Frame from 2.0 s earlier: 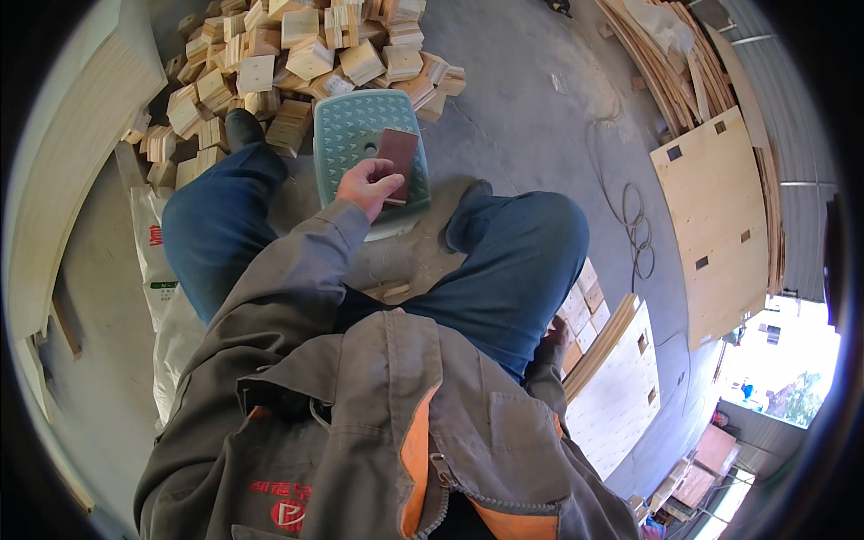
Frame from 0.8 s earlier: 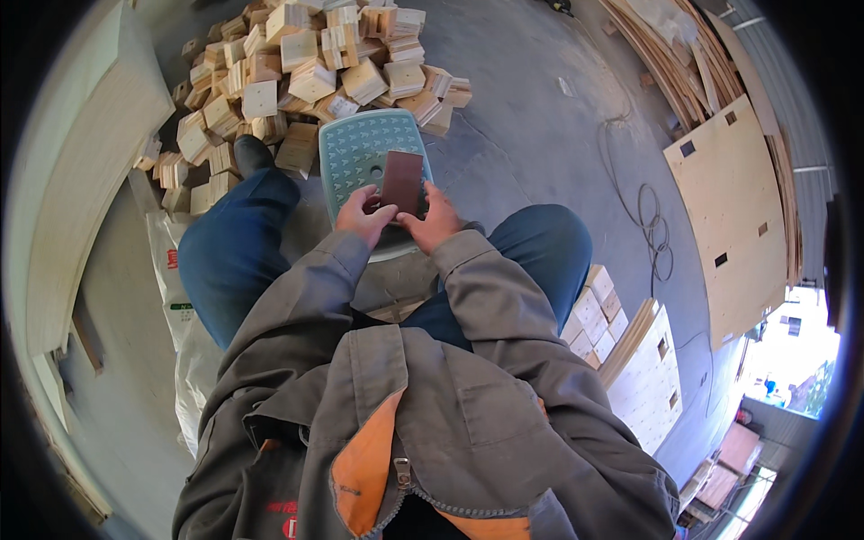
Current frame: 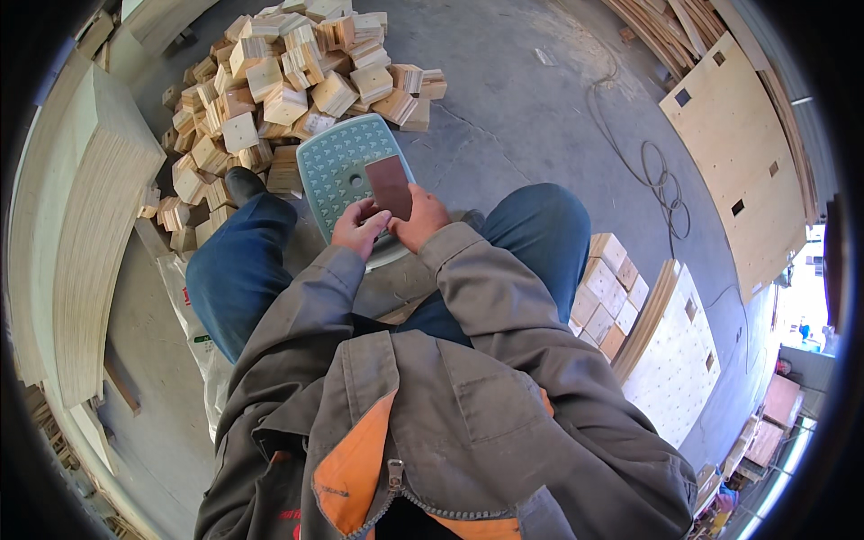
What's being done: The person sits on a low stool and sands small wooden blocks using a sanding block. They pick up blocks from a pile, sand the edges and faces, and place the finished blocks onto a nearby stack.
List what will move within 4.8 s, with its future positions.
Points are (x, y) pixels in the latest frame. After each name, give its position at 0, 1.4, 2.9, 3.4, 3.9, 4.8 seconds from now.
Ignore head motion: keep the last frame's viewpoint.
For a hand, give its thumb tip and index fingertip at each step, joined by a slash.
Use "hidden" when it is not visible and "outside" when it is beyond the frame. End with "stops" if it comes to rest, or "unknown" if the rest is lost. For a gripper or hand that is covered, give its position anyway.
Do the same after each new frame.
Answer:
reddish-brown sanding block: (389, 188) (394, 190) (382, 199) stops
left hand: (385, 213)/(373, 201) (384, 204)/(363, 188) (313, 204)/(299, 200) (279, 170)/(266, 171) (302, 98)/(259, 98) (289, 87)/(260, 90)
right hand: (388, 224)/(414, 182) (397, 226)/(411, 172) (390, 234)/(401, 185) (391, 235)/(398, 185) (389, 243)/(395, 192) (387, 237)/(388, 194)

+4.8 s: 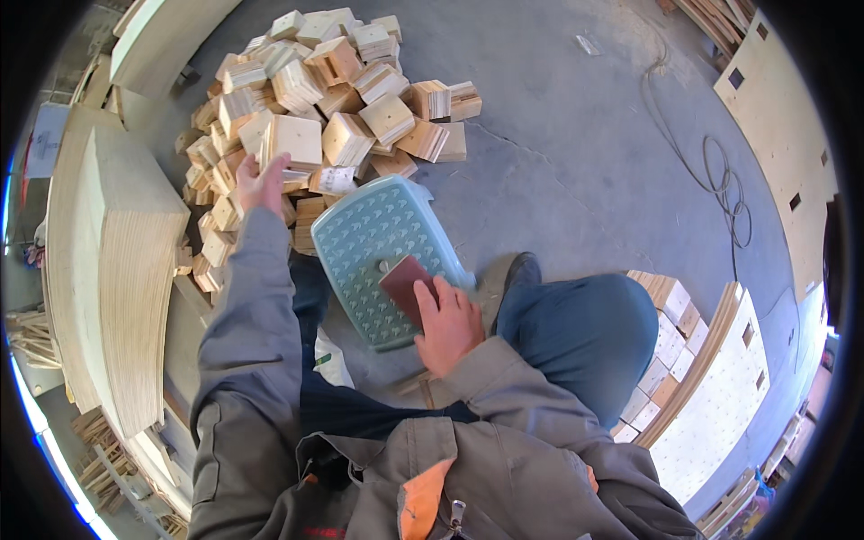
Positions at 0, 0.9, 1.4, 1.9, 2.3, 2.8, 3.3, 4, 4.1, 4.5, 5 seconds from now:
reddish-brown sanding block: (409, 289) (430, 260) (437, 255) (436, 267) (419, 293) (390, 252) (426, 304) (395, 219) (405, 232) (448, 315) (399, 218)
layered plywood block: (292, 142) (357, 288) (380, 272) (393, 275) (400, 285) (403, 285) (405, 275) (417, 274) stops
left hand: (280, 156)/(253, 158) (372, 308)/(320, 284) (391, 314)/(332, 270) (409, 309)/(361, 258) (428, 306)/(374, 263) (422, 306)/(379, 265) (425, 302)/(381, 262) (428, 300)/(387, 260) stops
right hand: (423, 329)/(418, 282) (427, 300)/(451, 245) (435, 282)/(449, 242) (442, 304)/(450, 251) (435, 331)/(424, 285) (402, 289)/(385, 244) (440, 340)/(421, 298) (405, 256)/(396, 208) (413, 270)/(403, 224) (455, 347)/(439, 310) (410, 256)/(402, 205)

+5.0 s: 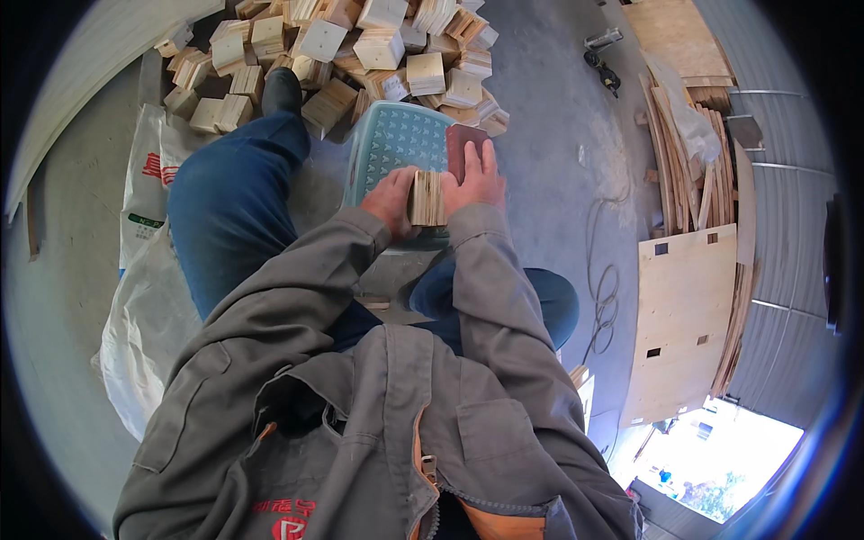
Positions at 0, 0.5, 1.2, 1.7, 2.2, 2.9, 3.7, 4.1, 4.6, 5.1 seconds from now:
reddish-brown sanding block: (466, 151) (460, 231) (461, 194) (457, 192) (459, 178) (462, 163) (443, 215) (454, 153) (440, 234) (443, 147)
right hand: (448, 179)/(474, 146) (438, 261)/(462, 223) (440, 224)/(465, 187) (438, 221)/(461, 184) (440, 209)/(464, 173) (445, 190)/(465, 157) (431, 248)/(448, 208) (439, 181)/(457, 149) (426, 266)/(439, 226) (431, 175)/(446, 142)

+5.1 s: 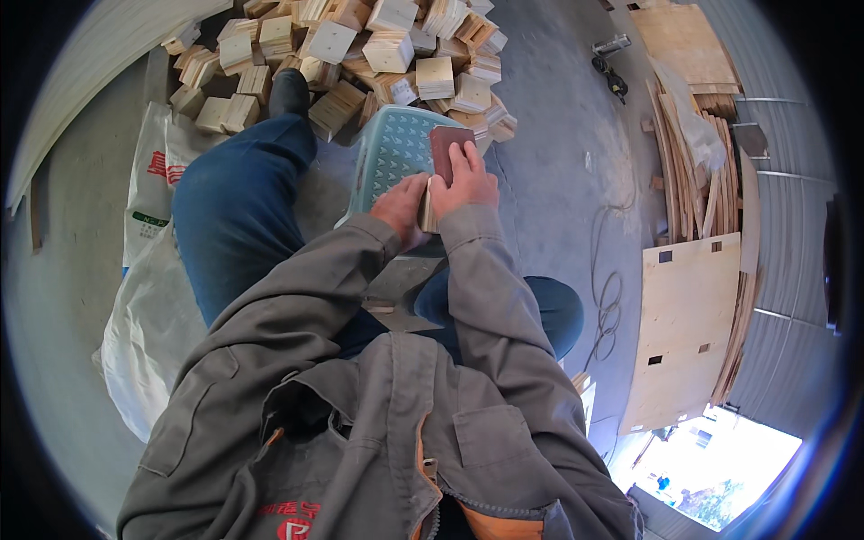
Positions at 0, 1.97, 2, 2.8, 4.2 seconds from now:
reddish-brown sanding block: (451, 153) (468, 171) (470, 168) (465, 235) (473, 262)
layered plywood block: (427, 208) (435, 204) (436, 204) (441, 200) (444, 203)
right hand: (438, 181)/(454, 148) (453, 199)/(472, 164) (455, 193)/(473, 159) (448, 263)/(468, 224) (477, 261)/(479, 246)

